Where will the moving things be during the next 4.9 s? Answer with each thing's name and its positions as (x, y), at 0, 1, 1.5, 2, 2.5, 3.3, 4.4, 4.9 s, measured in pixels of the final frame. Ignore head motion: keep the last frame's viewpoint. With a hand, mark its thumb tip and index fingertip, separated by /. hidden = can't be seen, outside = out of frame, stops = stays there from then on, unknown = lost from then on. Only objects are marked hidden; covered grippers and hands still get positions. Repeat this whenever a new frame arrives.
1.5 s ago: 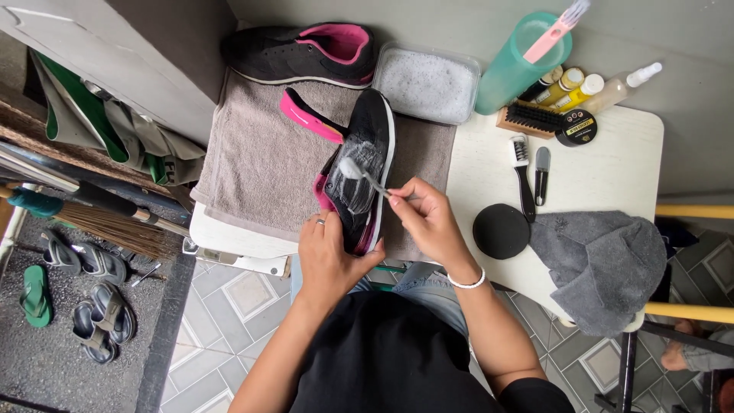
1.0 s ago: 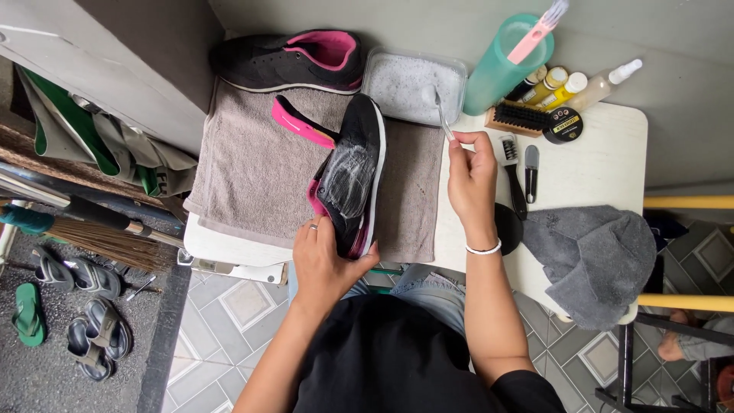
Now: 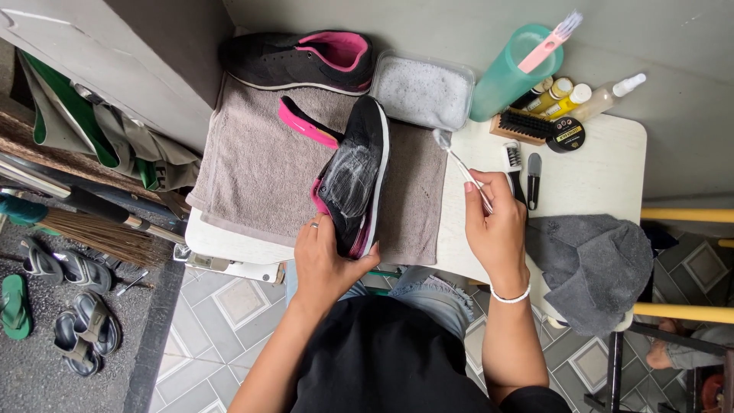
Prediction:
black and pink sneaker with strap: (354, 177) (349, 177) (345, 176) (352, 174) (353, 175) (364, 177) (380, 177) (378, 175)
clear-handled toothbrush: (464, 170) (400, 174) (381, 220) (370, 215) (386, 192) (386, 208) (391, 193) (395, 206)
left hand: (370, 246)/(337, 239) (372, 246)/(331, 229) (369, 248)/(326, 227) (372, 246)/(334, 230) (374, 245)/(337, 232) (381, 251)/(348, 238) (377, 253)/(358, 236) (379, 252)/(359, 235)
right hand: (473, 185)/(470, 179) (419, 191)/(416, 196) (402, 232)/(400, 236) (393, 226)/(393, 236) (405, 207)/(407, 218) (405, 217)/(403, 221) (415, 207)/(414, 212) (411, 218)/(411, 225)

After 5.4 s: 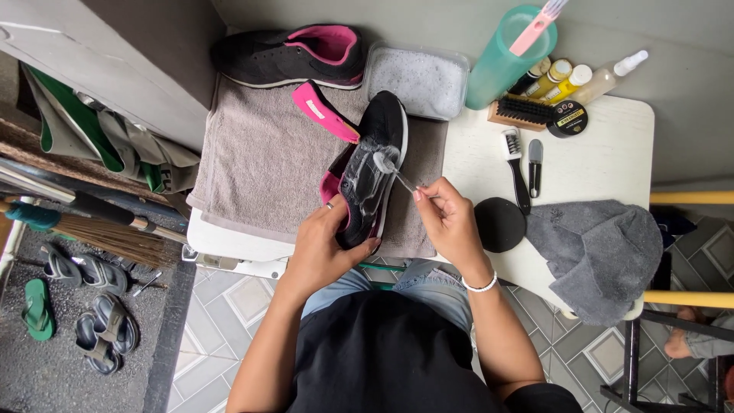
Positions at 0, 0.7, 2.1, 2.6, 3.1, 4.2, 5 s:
clear-handled toothbrush: (406, 182) (396, 193) (380, 198) (378, 188) (379, 179) (392, 203) (394, 182)
right hand: (420, 198)/(420, 204) (411, 207)/(412, 213) (396, 208)/(396, 216) (396, 198)/(395, 203) (397, 189)/(394, 194) (408, 213)/(402, 218) (409, 195)/(405, 200)

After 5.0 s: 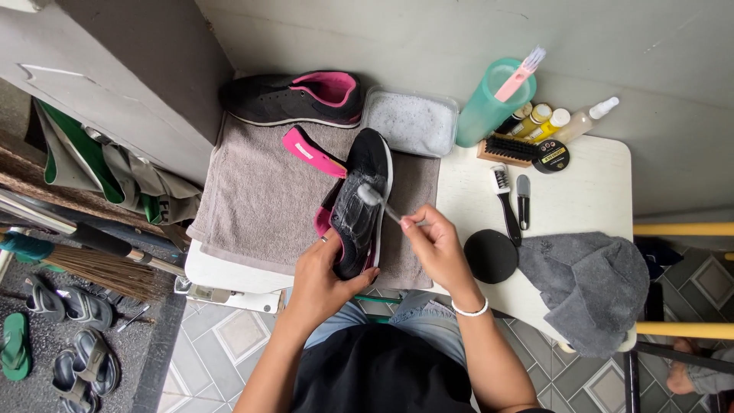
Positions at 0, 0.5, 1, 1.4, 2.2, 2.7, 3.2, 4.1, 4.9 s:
clear-handled toothbrush: (391, 212) (433, 167) (429, 181) (413, 171) (409, 179) (445, 164) (441, 193) (436, 183) (415, 120)
left hand: (374, 273)/(352, 253) (376, 270)/(357, 240) (373, 271)/(353, 238) (370, 270)/(350, 242) (368, 268)/(345, 252) (366, 268)/(339, 258) (367, 268)/(345, 252) (366, 268)/(336, 262) (363, 265)/(338, 262)
right hand: (406, 224)/(402, 229) (437, 184)/(440, 182) (434, 198)/(436, 197) (415, 188)/(416, 190) (410, 199)/(410, 201) (447, 180)/(453, 190) (444, 212)/(449, 221) (442, 200)/(444, 205) (418, 123)/(419, 123)

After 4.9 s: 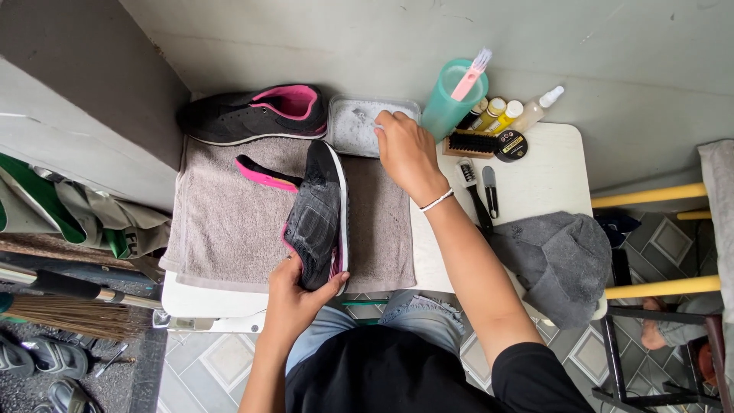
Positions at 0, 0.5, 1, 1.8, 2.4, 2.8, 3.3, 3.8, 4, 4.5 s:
right hand: (380, 129)/(381, 129) (386, 121)/(394, 130) (404, 123)/(399, 136) (397, 123)/(399, 134) (384, 118)/(378, 129) (392, 121)/(384, 132) (402, 116)/(389, 122) (397, 120)/(387, 128) (380, 115)/(379, 121) (401, 119)/(388, 122)

